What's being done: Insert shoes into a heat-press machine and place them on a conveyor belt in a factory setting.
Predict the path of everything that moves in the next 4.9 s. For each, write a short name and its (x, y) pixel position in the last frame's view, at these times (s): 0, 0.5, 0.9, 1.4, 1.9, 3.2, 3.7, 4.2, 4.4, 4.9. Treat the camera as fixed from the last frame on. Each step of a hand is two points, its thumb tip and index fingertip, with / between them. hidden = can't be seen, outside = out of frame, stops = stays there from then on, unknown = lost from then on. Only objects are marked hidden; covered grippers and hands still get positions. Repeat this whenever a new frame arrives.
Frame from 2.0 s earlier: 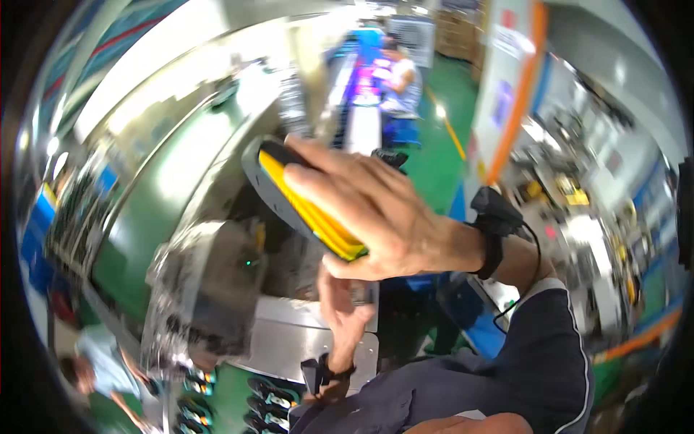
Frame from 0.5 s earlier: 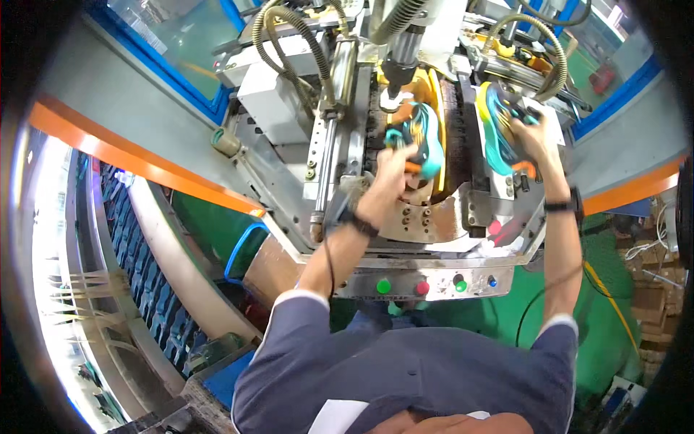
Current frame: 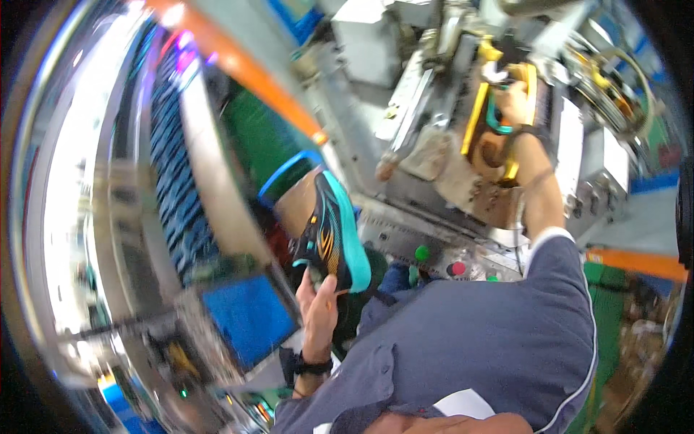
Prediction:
black sneaker with teal sole: (334, 237) (335, 343) (292, 382) (281, 389) (284, 395) stops
white and mint sneaker: hidden hidden hidden hidden (128, 377) (364, 275) (565, 247) (585, 175) (524, 116) (500, 105)
black sneaker with teal and yellow sole: hidden hidden hidden hidden hidden hidden (530, 123) (513, 122) (476, 161) (311, 269)
left hand: (330, 277)/(325, 256) (348, 331)/(355, 324) (304, 372)/(308, 369) (294, 379)/(300, 385) (308, 368)/(310, 374) (353, 315)/(349, 274) (530, 142)/(506, 124) (508, 123)/(504, 123) (446, 180)/(445, 164) (321, 305)/(310, 292)
right hand: (497, 92)/(513, 82) (411, 226)/(408, 222) (375, 206)/(372, 199) (126, 347)/(122, 350) (118, 367)/(119, 377) (381, 333)/(400, 280) (575, 268)/(590, 253) (597, 169)/(605, 167) (531, 105)/(541, 104) (483, 118)/(497, 101)

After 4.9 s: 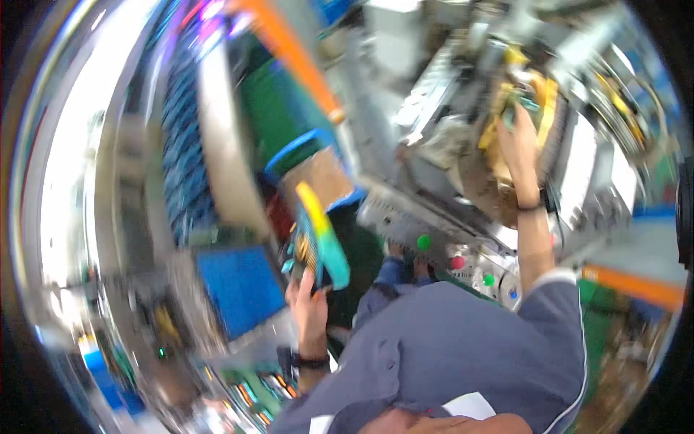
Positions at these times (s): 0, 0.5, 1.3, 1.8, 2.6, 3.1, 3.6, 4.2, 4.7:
black sneaker with teal and yellow sole: (314, 241) (300, 350) (230, 384) (218, 397) stops
black sneaker with teal and yellow sole: hidden hidden (114, 354) (120, 355) (123, 359) (336, 306) (570, 249) (595, 161) (519, 116)
black sneaker with teal sole: hidden hidden hidden hidden hidden hidden (550, 128) (527, 140) (343, 213)
left hand: (319, 280)/(309, 266) (320, 334)/(324, 325) (239, 370)/(243, 367) (246, 363)/(242, 368) (218, 370)/(192, 338) (333, 323)/(341, 283) (540, 156)/(526, 140) (521, 144)/(521, 141) (328, 257)/(327, 232)
right hand: (503, 115)/(518, 101) (419, 200)/(417, 194) (110, 345)/(109, 356) (114, 350)/(114, 355) (128, 350)/(108, 354) (354, 368)/(370, 308) (568, 276)/(587, 264) (603, 154)/(610, 155) (523, 101)/(538, 98)

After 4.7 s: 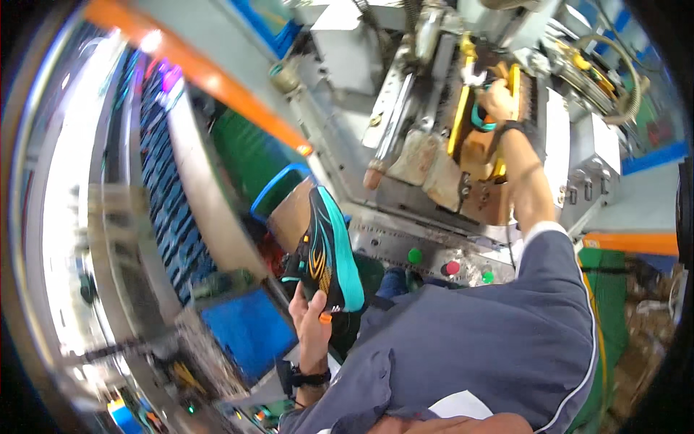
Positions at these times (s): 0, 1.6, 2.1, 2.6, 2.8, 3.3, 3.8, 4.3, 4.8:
black sneaker with teal sole: (325, 252) (288, 396) stops
black sneaker with teal and yellow sole: hidden hidden hidden (135, 409) (158, 406) (399, 300) (569, 234) (581, 148) (482, 112)
black sneaker with teal and yellow sole: hidden hidden hidden hidden hidden hidden (517, 118) (489, 120) (327, 242)
left hand: (322, 294)/(317, 270) (293, 401)/(288, 410) (299, 400)/(296, 408) (287, 388)/(283, 385) (260, 393)/(256, 367) (379, 323)/(383, 284) (517, 145)/(494, 129) (494, 121)/(485, 115) (321, 282)/(315, 261)
right hand: (484, 93)/(499, 86) (150, 416)/(140, 415) (170, 431)/(159, 433) (129, 423)/(102, 408) (149, 413)/(130, 395) (475, 344)/(451, 269) (574, 252)/(587, 237) (591, 154)/(598, 149) (486, 87)/(497, 83)

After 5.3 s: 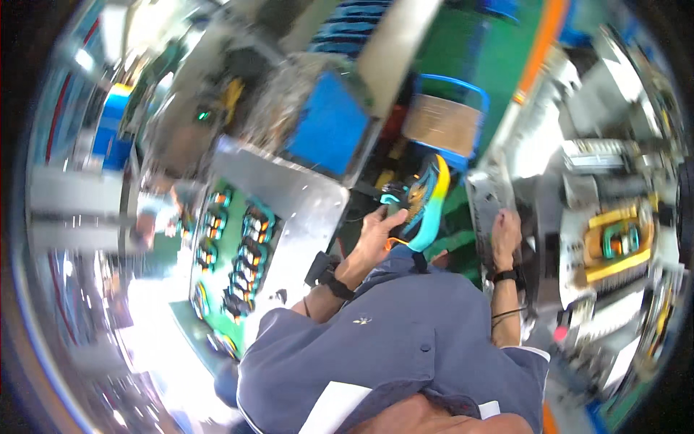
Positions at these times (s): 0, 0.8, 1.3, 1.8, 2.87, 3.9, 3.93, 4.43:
black sneaker with teal and yellow sole: (421, 203) (257, 208) (299, 202) (310, 204) (243, 186) hidden hidden hidden
black sneaker with teal and yellow sole: hidden hidden hidden hidden hidden (158, 80) (167, 80) (465, 174)
left hand: (405, 212)/(406, 206) (262, 218)/(264, 215) (309, 207)/(295, 208) (321, 208)/(315, 212) (254, 188)/(257, 190) (258, 166)/(279, 158) (247, 158)/(275, 146) (449, 170)/(473, 149)
right hand: (504, 216)/(505, 213) (359, 91)/(356, 85) (502, 230)/(505, 239) (515, 217)/(519, 222) (183, 38)/(170, 40) (124, 55)/(127, 37) (132, 48)/(135, 31) (516, 243)/(528, 193)

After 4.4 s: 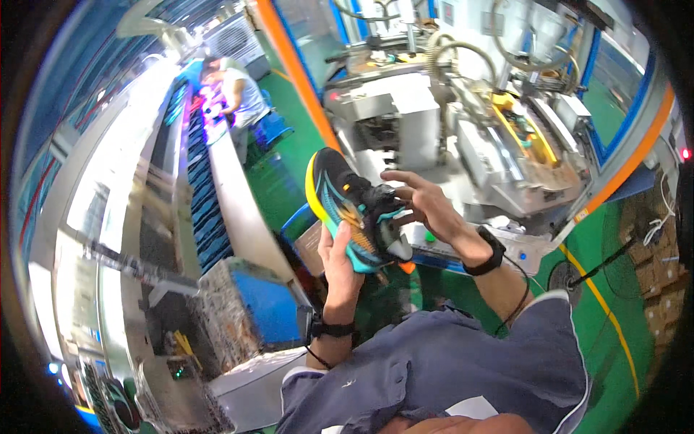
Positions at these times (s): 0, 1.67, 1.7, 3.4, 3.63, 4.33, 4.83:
black sneaker with teal and yellow sole: hidden (339, 237) (341, 247) (294, 420) (293, 422) (300, 426) (300, 426)
black sneaker with teal and yellow sole: (354, 214) (461, 130) (459, 128) hidden hidden hidden hidden
black sneaker with teal sole: hidden hidden hidden hidden hidden (158, 345) (425, 175)
left hand: (346, 223)/(344, 204) (343, 247)/(335, 246) (343, 255)/(335, 256) (296, 422)/(289, 433) (294, 425)/(286, 433) (230, 360)/(244, 328) (414, 193)/(405, 174)
right hand: (404, 192)/(385, 179) (456, 120)/(466, 111) (453, 121)/(463, 110) unknown

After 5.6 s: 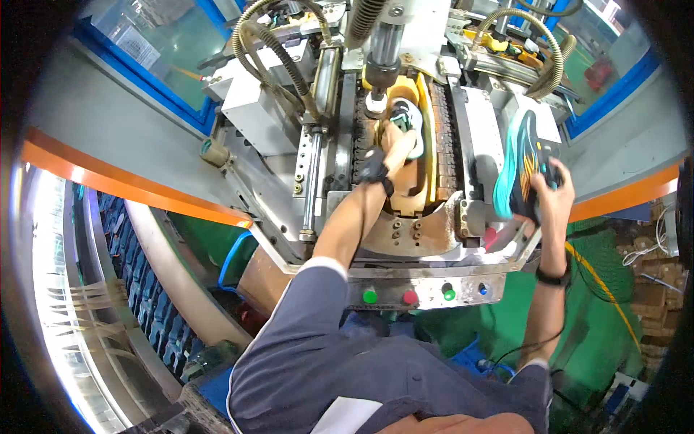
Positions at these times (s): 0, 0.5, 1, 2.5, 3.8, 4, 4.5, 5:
white and mint sneaker: (406, 126) (295, 266) (294, 346) outside hidden hidden hidden hidden
black sneaker with teal sole: (524, 168) (407, 130) (390, 144) hidden hidden hidden hidden hidden
left hand: (415, 134)/(398, 125) (286, 297)/(282, 276) (298, 362)/(296, 351) outside unknown
right hand: (536, 175)/(548, 162) (408, 109)/(421, 99) (351, 265)/(349, 262) (183, 281)/(186, 266) (180, 377)/(186, 368) (183, 381)/(185, 373) (186, 389)/(187, 383) (186, 389)/(187, 380)

